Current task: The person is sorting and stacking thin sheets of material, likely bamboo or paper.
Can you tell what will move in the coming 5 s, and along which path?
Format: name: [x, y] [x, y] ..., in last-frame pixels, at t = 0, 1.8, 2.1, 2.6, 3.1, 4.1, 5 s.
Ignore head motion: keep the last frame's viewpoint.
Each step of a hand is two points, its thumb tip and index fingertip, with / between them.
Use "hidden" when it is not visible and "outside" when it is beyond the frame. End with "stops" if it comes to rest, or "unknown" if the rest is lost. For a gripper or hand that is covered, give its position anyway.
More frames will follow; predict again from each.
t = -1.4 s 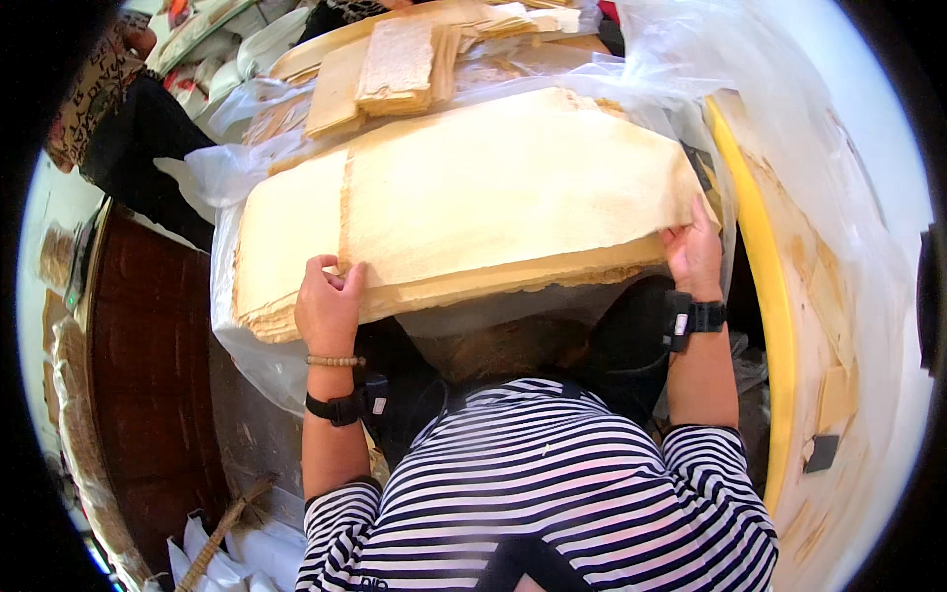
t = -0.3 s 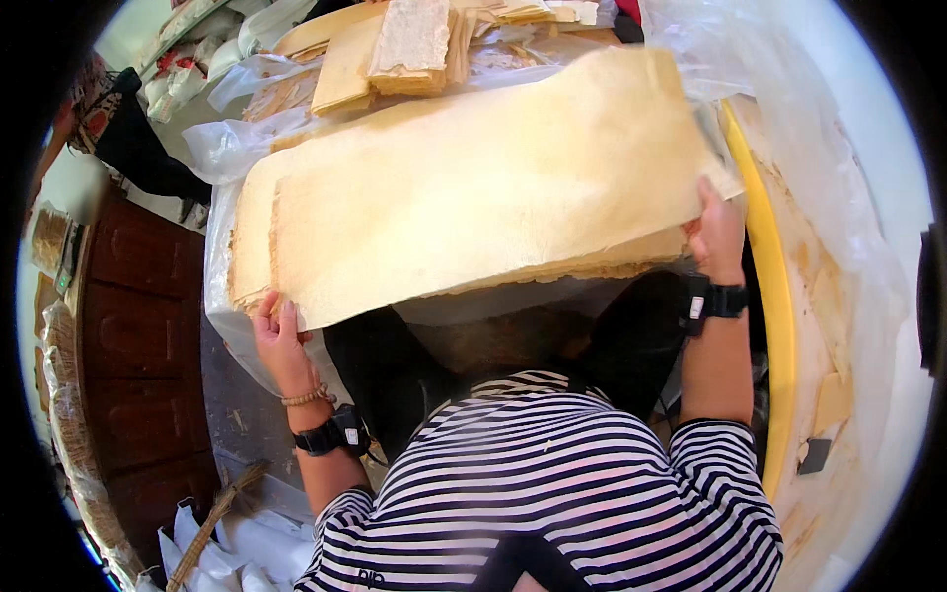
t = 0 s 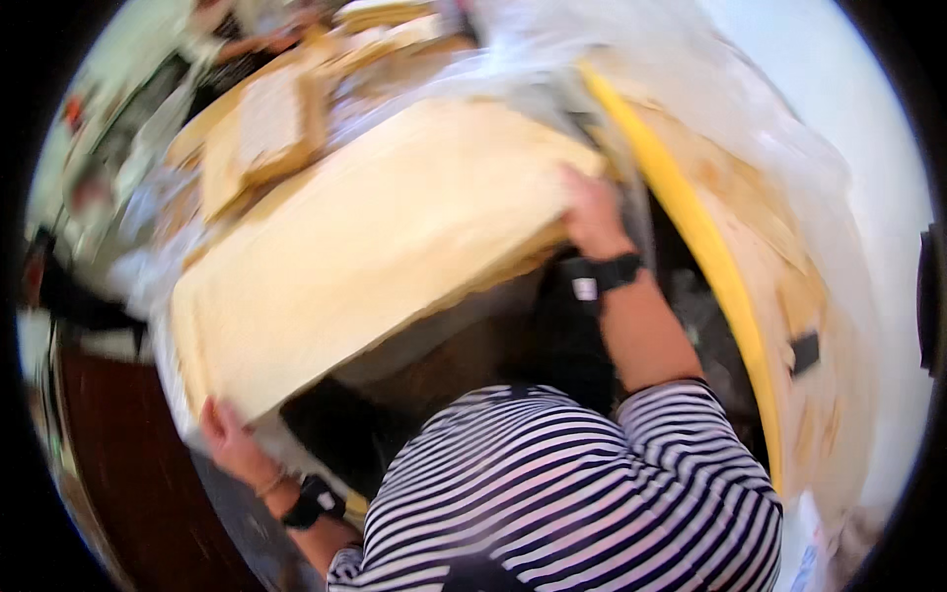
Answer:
large pale yellow sheet: [388, 244] [245, 331] stops
short yellow sheet piece: [769, 252] [714, 162] [572, 191] [383, 170] [339, 259] [307, 276] [307, 276]
left hand: [211, 415]/[203, 406] [524, 294]/[512, 200] [557, 269]/[505, 166] [325, 202]/[317, 150] [282, 279]/[308, 255] [239, 327]/[243, 307] [341, 357]/[341, 336]
right hand: [533, 181]/[525, 169] [777, 173]/[779, 148] [615, 117]/[576, 118] [433, 97]/[412, 105] [433, 258]/[419, 255] [352, 271]/[329, 238] [353, 253]/[332, 238]

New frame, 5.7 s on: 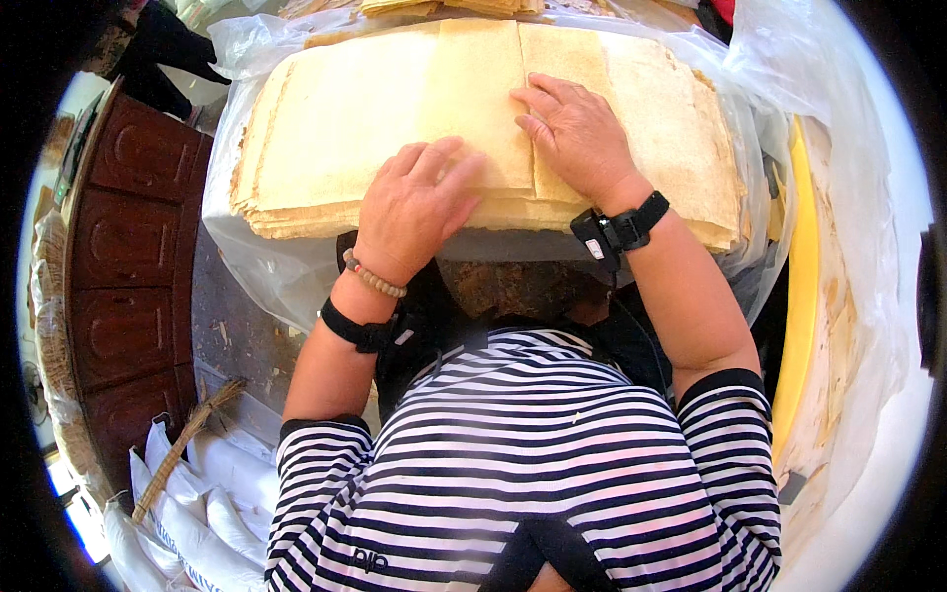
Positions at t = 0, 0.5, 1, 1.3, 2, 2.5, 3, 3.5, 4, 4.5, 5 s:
large pale yellow sheet: [377, 118] [377, 118] [377, 118] [365, 121] [380, 109] [551, 33] [499, 84] [502, 63] [519, 70] [521, 80] [515, 101]
left hand: [467, 187]/[476, 151] [463, 179]/[488, 149] [322, 168]/[307, 149] [268, 171]/[247, 186] [266, 133]/[272, 130] [587, 86]/[574, 87] [457, 101]/[445, 54] [485, 129]/[490, 101] [520, 138]/[542, 106] [511, 98]/[502, 43] [490, 116]/[471, 70]
right hand: [526, 114]/[522, 88] [527, 110]/[524, 87] [526, 123]/[518, 91] [517, 123]/[508, 91] [509, 123]/[502, 93] [509, 128]/[508, 102] [509, 141]/[514, 89] [516, 123]/[510, 101] [549, 101]/[542, 83] [581, 78]/[602, 57] [574, 118]/[581, 61]

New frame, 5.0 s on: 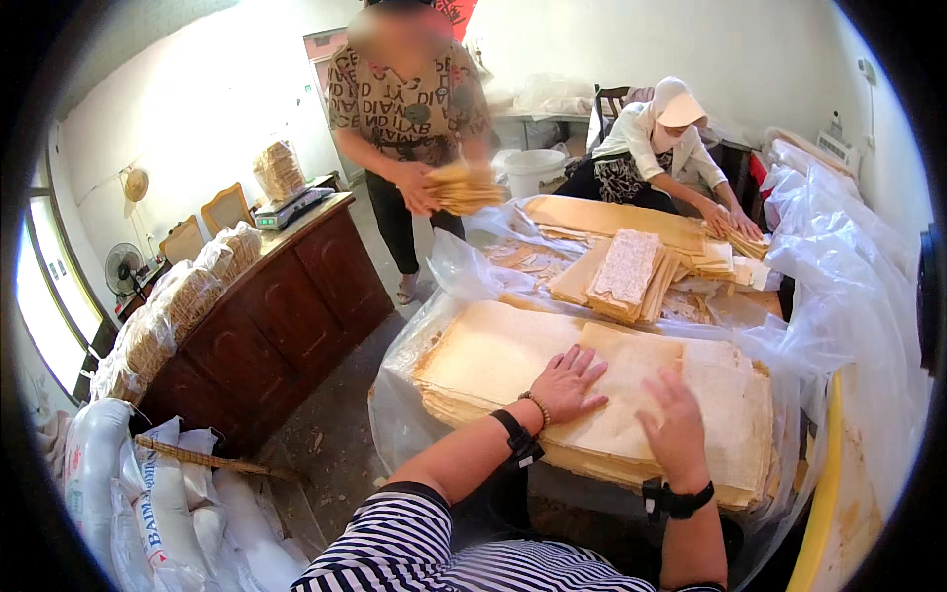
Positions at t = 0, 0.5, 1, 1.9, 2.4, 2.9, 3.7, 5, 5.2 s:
large pale yellow sheet: [621, 388] [621, 388] [610, 384] [601, 397] [592, 363] [574, 369] [579, 369] [592, 411] [592, 406]
left hand: [603, 395]/[600, 358] [552, 404]/[540, 388] [540, 391]/[527, 362] [606, 465]/[637, 442] [564, 384]/[571, 375] [553, 381]/[570, 387] [598, 454]/[593, 398] [534, 421]/[549, 414] [535, 392]/[543, 388]
right hand: [652, 405]/[664, 365] [625, 437]/[637, 410] [646, 451]/[652, 430] [673, 498]/[663, 507] [635, 421]/[638, 393] [600, 401]/[610, 373] [597, 413]/[599, 389] [663, 452]/[660, 436] [673, 406]/[674, 419]

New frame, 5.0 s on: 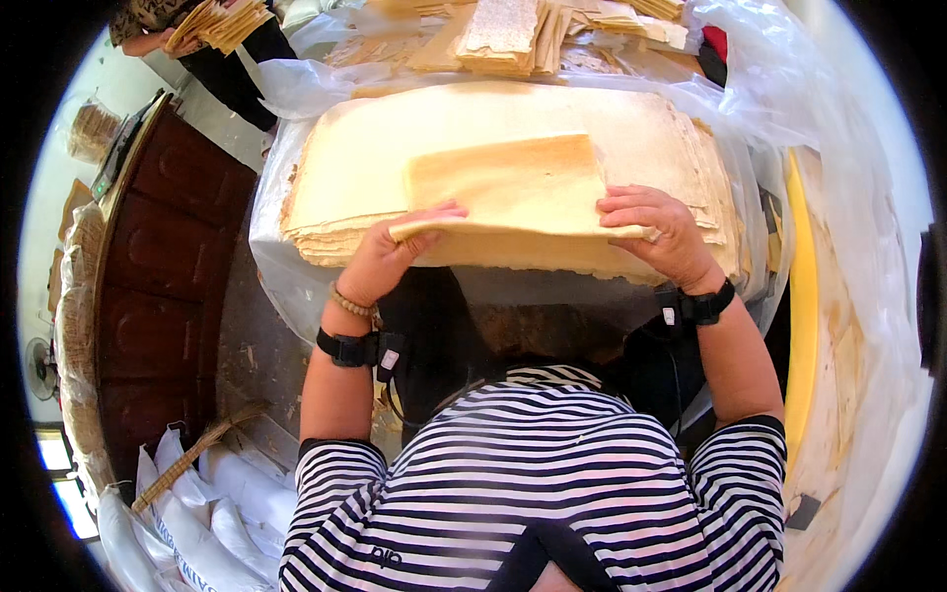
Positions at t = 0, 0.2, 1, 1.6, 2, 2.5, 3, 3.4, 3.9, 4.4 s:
large pale yellow sheet: [511, 189] [508, 183] [495, 177] [506, 168] [546, 107] [486, 8] [474, 18] stops
large pale yellow sheet: [496, 118] [496, 118] [496, 118] [496, 118] [496, 118] [496, 118] [496, 118] [496, 118] [577, 150] [504, 116]
left hand: [439, 225]/[454, 209] [427, 187]/[435, 180] [430, 177]/[398, 148] [486, 216]/[493, 168] [463, 118]/[492, 85] [492, 38]/[481, 23] [651, 198]/[653, 174] [652, 192]/[656, 180] [634, 129]/[624, 133] outside
right hand: [616, 225]/[607, 205] [610, 166]/[614, 182] [497, 207]/[491, 164] [569, 202]/[562, 164] [639, 159]/[642, 134] [754, 177]/[742, 165] [756, 195]/[741, 180] [721, 189]/[703, 185] [660, 193]/[665, 185] [629, 191]/[633, 174]

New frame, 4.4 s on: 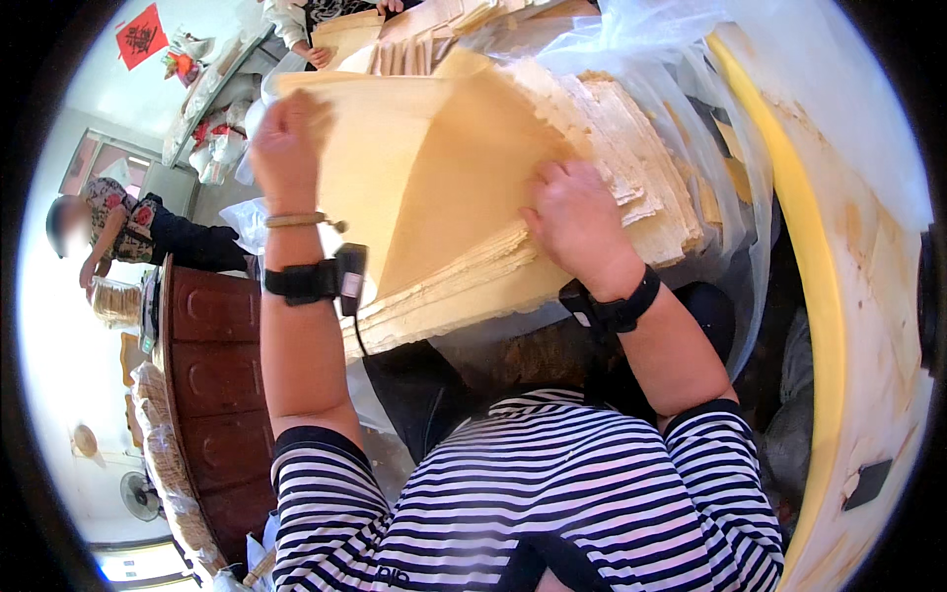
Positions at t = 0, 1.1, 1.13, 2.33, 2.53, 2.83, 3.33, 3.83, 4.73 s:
large pale yellow sheet: [414, 178] [404, 214] [406, 210] [406, 35] [457, 165] [497, 185] [467, 184] [444, 198] [469, 199]
left hand: [296, 95]/[306, 98] [465, 321]/[465, 300] [463, 310]/[460, 287] [291, 266]/[331, 236] [301, 279]/[346, 257] [343, 267]/[356, 271] [283, 301]/[286, 293] [290, 342]/[296, 334] [294, 335]/[290, 319]
right hand: [536, 204]/[535, 183] [480, 168]/[467, 198] [478, 163]/[467, 196] unknown

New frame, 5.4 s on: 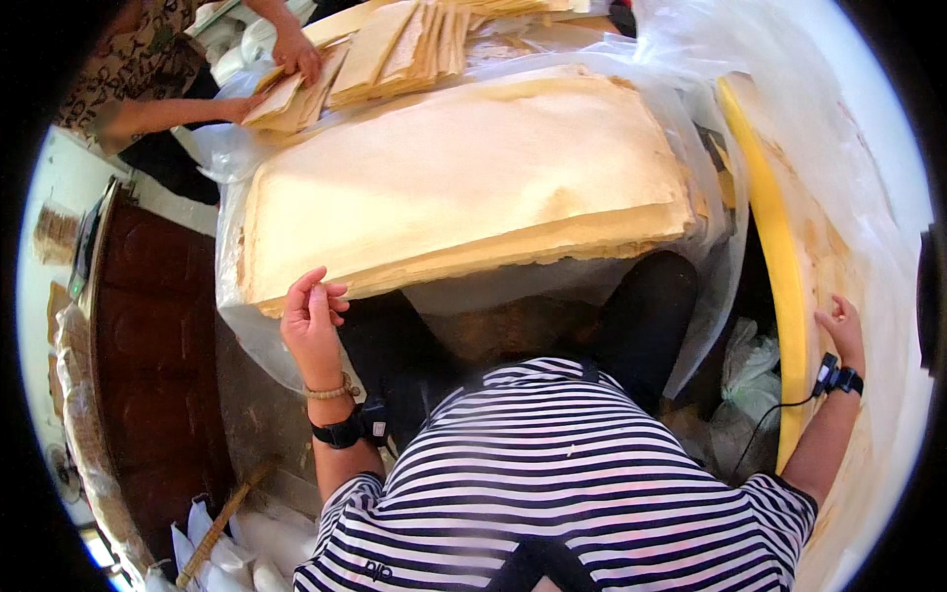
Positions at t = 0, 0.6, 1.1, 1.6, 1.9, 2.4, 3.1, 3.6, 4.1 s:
narrow torn sheet strip: hidden [829, 328] [697, 276] [434, 187] [429, 203] [455, 215] stops
rectangular yellow sheet piece: hidden [827, 320] [827, 320] [827, 320] [822, 306] [841, 320] [602, 140] [453, 135] [432, 144]
left hand: [317, 280]/[322, 264] [449, 251]/[459, 241] [582, 303]/[588, 239] [363, 204]/[374, 200] [377, 234]/[390, 232] [481, 227]/[462, 190] [481, 199]/[500, 182] [352, 173]/[363, 168] [343, 150]/[352, 129]
right hand: [822, 310]/[833, 293] [791, 335]/[814, 322] [685, 313]/[693, 299] [809, 315]/[829, 308] [806, 330]/[821, 337] [825, 338]/[833, 342] [690, 143]/[687, 127] [576, 124]/[570, 126] [539, 108]/[519, 103]

